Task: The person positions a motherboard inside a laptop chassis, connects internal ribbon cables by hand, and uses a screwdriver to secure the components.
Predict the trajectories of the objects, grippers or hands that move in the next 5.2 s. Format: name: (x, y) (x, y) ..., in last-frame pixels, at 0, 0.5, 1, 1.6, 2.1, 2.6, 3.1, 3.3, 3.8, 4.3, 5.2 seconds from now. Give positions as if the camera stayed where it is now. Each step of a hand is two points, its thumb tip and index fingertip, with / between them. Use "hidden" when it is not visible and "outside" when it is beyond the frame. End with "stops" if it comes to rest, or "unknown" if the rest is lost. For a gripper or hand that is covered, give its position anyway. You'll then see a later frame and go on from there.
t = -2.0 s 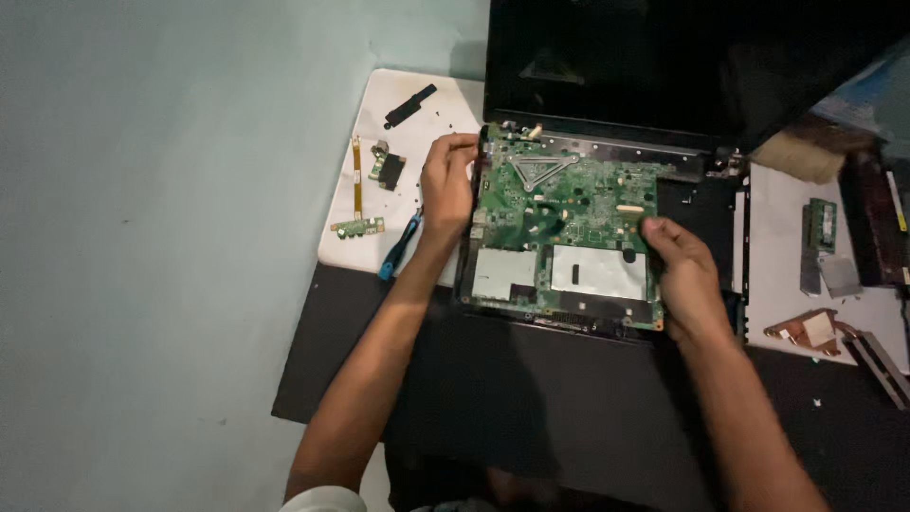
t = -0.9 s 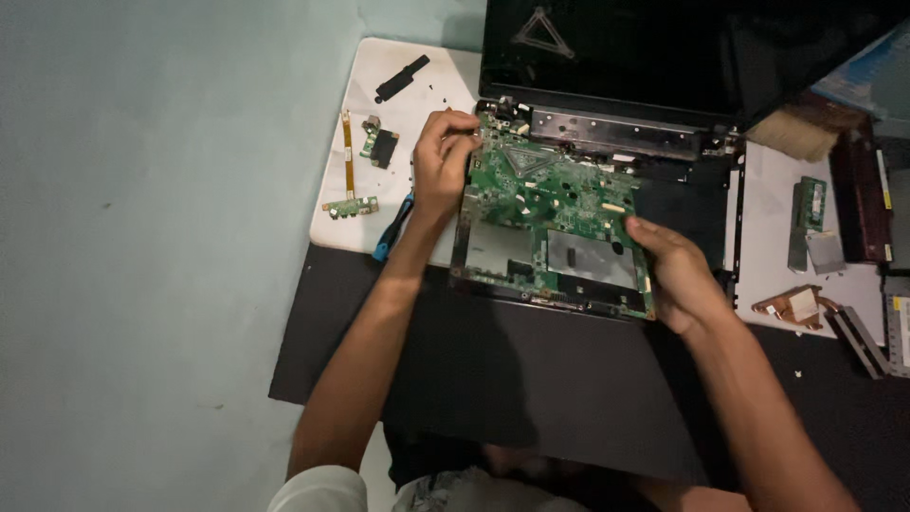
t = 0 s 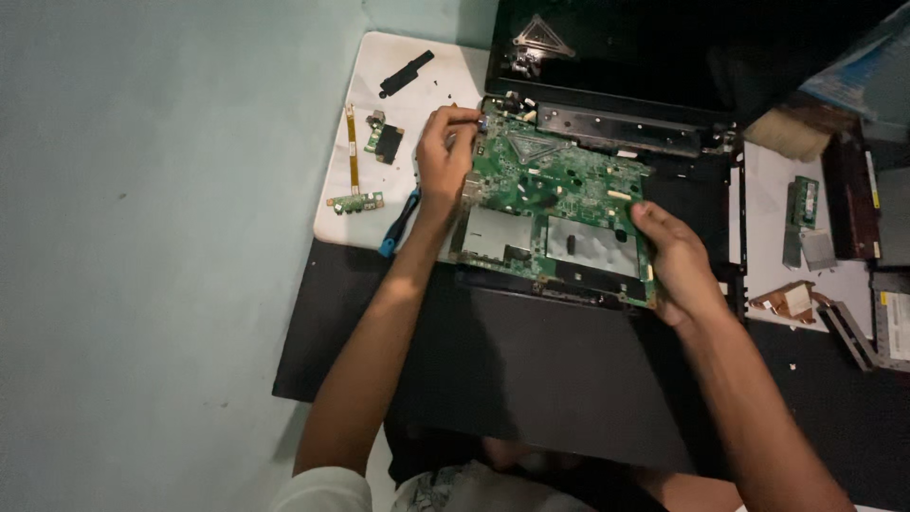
left hand: (471, 127)/(477, 117) (483, 127)/(475, 121) (465, 122)/(481, 115) (479, 146)/(486, 122) (470, 141)/(479, 114) (473, 145)/(486, 119) (506, 153)/(481, 123) (508, 153)/(487, 113) (489, 140)/(471, 102) (491, 143)/(466, 106) (504, 146)/(481, 111)
right hand: (626, 207)/(619, 204) (633, 198)/(636, 191) (637, 192)/(626, 191) (633, 188)/(631, 192) (639, 181)/(627, 193) (629, 191)/(621, 204) (636, 190)/(650, 218) (642, 189)/(659, 218) (617, 190)/(614, 186) (619, 189)/(625, 187) (636, 208)/(634, 190)

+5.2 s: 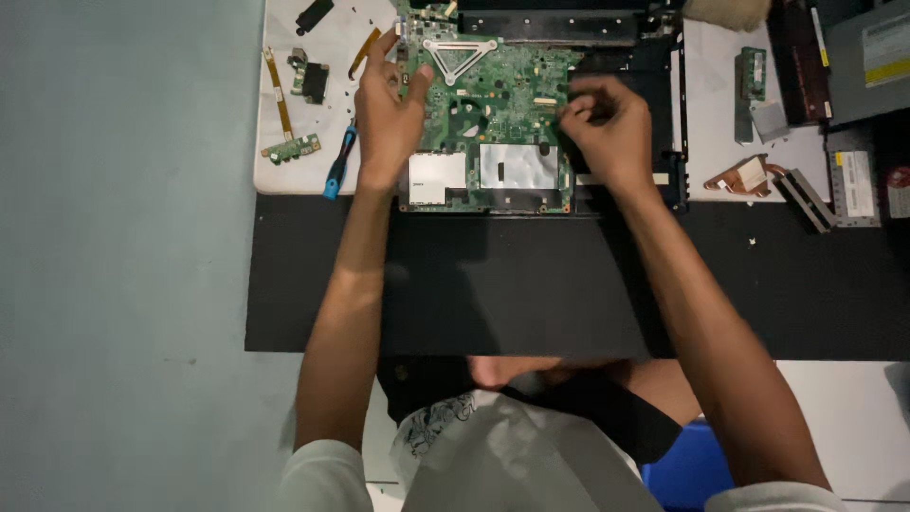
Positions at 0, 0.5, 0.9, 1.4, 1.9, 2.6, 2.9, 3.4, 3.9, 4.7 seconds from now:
green laptop motherboard: (491, 128) (459, 126) (462, 123) (485, 129) (490, 131) (492, 129) (494, 122) (495, 124) (488, 121) (493, 137)
left hand: (424, 65)/(395, 31) (389, 57)/(366, 17) (391, 64)/(369, 28) (414, 66)/(390, 28) (420, 66)/(399, 33) (425, 65)/(402, 30) (424, 58)/(402, 23) (430, 62)/(400, 30) (411, 62)/(395, 29) (422, 88)/(404, 62)
right hand: (572, 111)/(567, 91) (581, 108)/(566, 88) (598, 97)/(584, 94) (573, 108)/(564, 109) (568, 108)/(571, 103) (564, 108)/(569, 108) (566, 101)/(570, 99) (567, 101)/(569, 99) (557, 101)/(564, 97) (555, 117)/(568, 87)

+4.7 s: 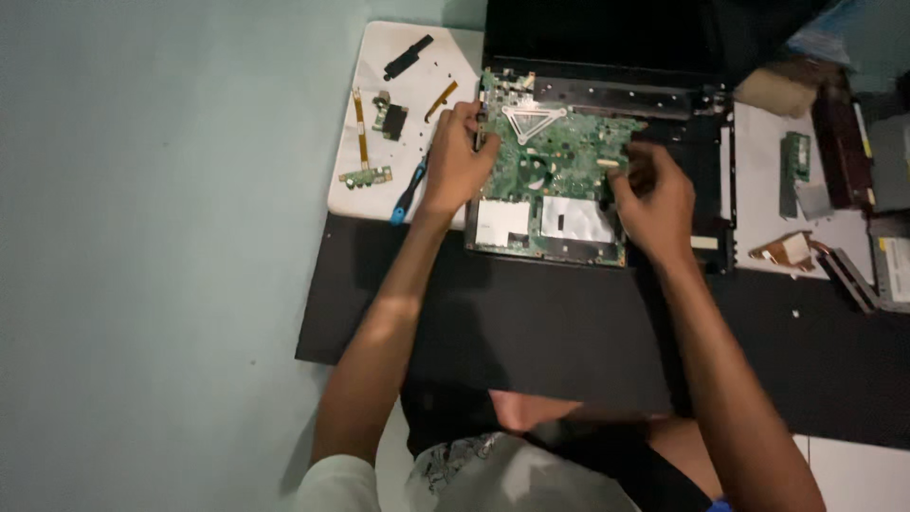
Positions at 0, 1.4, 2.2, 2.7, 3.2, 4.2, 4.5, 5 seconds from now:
thin cable with white connector: hidden hidden (489, 76) (509, 77) (501, 73) (500, 76) stops
left hand: (491, 135)/(478, 111) (494, 137)/(477, 126) (489, 85)/(484, 75) (497, 72)/(498, 77) (488, 70)/(488, 76) (495, 72)/(484, 74) (494, 75)/(486, 77) (499, 75)/(493, 79)
right hand: (614, 173)/(628, 148) (516, 82)/(490, 75) (503, 79)/(514, 68) (543, 66)/(541, 68) (527, 50)/(526, 92) (545, 58)/(530, 81) (531, 75)/(526, 84) (533, 56)/(525, 97)

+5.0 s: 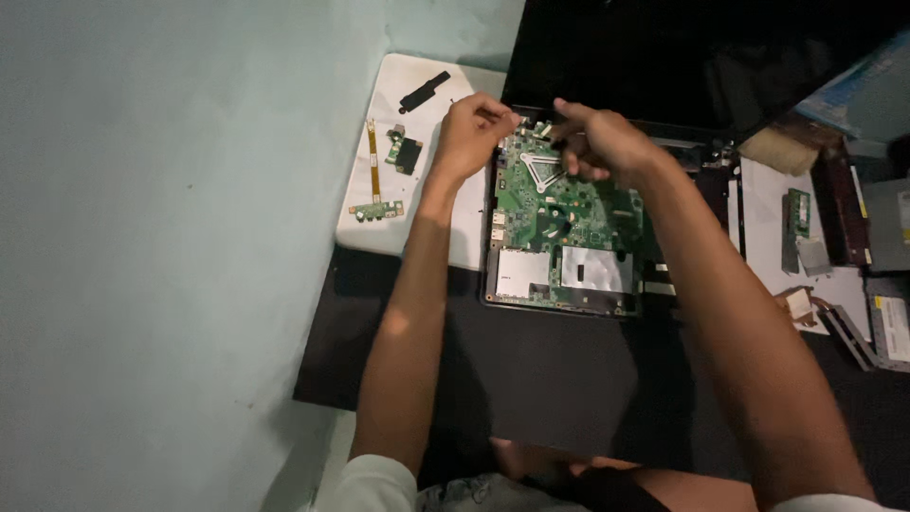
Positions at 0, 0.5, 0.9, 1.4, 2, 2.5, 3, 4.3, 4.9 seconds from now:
left hand: (520, 115)/(513, 118) (519, 119)/(510, 114) (524, 118)/(516, 116) (530, 117)/(526, 115) (541, 122)/(531, 118) (530, 112)/(523, 119) (530, 111)/(522, 121) (504, 139)/(506, 129) (500, 138)/(498, 134)
right hand: (558, 101)/(544, 138) (564, 100)/(542, 128) (548, 111)/(540, 128) (570, 112)/(552, 118) (557, 110)/(549, 119) (544, 124)/(547, 118) (530, 158)/(543, 129) (518, 170)/(537, 129) (521, 162)/(537, 127)

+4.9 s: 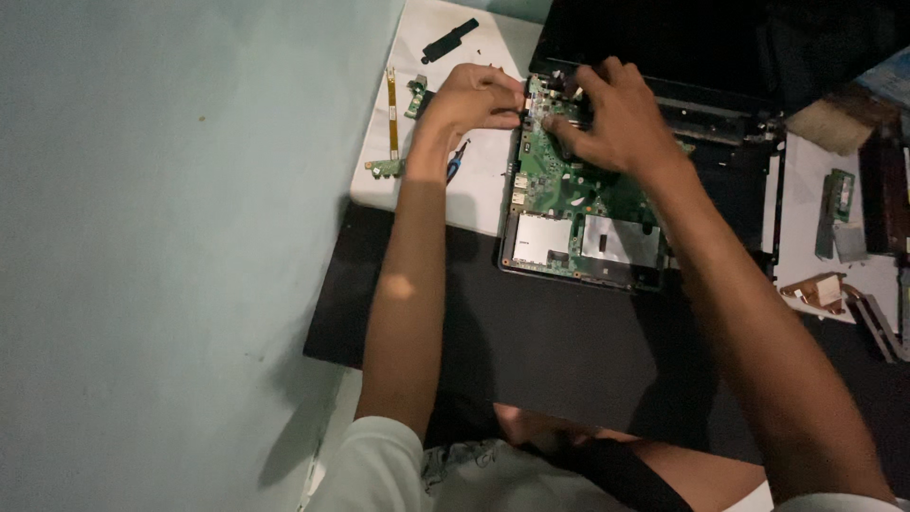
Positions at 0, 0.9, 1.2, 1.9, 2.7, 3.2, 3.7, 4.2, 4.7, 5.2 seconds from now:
green laptop motherboard: (590, 202) (586, 202) (587, 203) (589, 199) (587, 202) (588, 202) (588, 205) (593, 204) (608, 192) (599, 197)
left hand: (527, 95)/(525, 92) (530, 110)/(524, 102) (538, 99)/(519, 108) (549, 94)/(518, 110) (542, 108)/(522, 98) (544, 110)/(517, 103) (536, 106)/(520, 42) (567, 190)/(562, 140) (616, 197)/(604, 131) (630, 201)/(607, 135)
right hand: (548, 124)/(568, 86) (545, 118)/(570, 88) (547, 119)/(569, 96) (550, 127)/(551, 79) (546, 127)/(544, 73) (551, 128)/(547, 76) (571, 135)/(582, 91) (597, 170)/(602, 119) (611, 144)/(633, 93) (634, 155)/(641, 115)

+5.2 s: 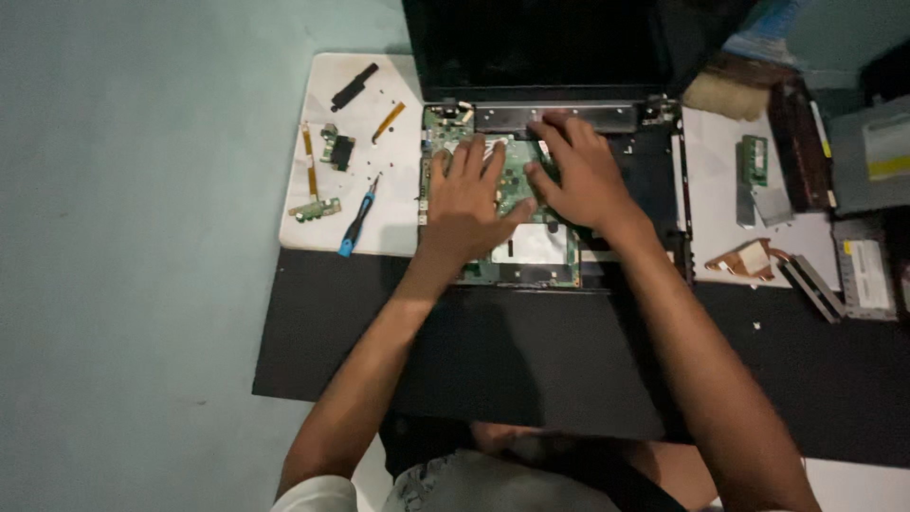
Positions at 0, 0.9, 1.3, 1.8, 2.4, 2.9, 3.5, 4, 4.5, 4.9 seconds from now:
thin cable with white connector: (449, 102) (463, 103) (461, 104) (449, 98) (462, 106) (447, 99) (449, 100) (466, 99) (466, 108) (467, 111)
left hand: (534, 207)/(503, 150) (449, 98)/(450, 104) (461, 100)/(453, 111) (449, 99)/(445, 107) (467, 104)/(453, 103) (451, 101)/(441, 110) (449, 99)/(443, 111) (455, 103)/(457, 104) (469, 114)/(463, 110) (466, 111)/(455, 111)
right hand: (527, 165)/(528, 127) (525, 162)/(526, 118) (529, 164)/(527, 120) (528, 163)/(527, 118) (525, 164)/(528, 118) (529, 166)/(525, 123) (527, 168)/(524, 126) (527, 168)/(524, 124) (528, 168)/(524, 126) (489, 119)/(474, 102)

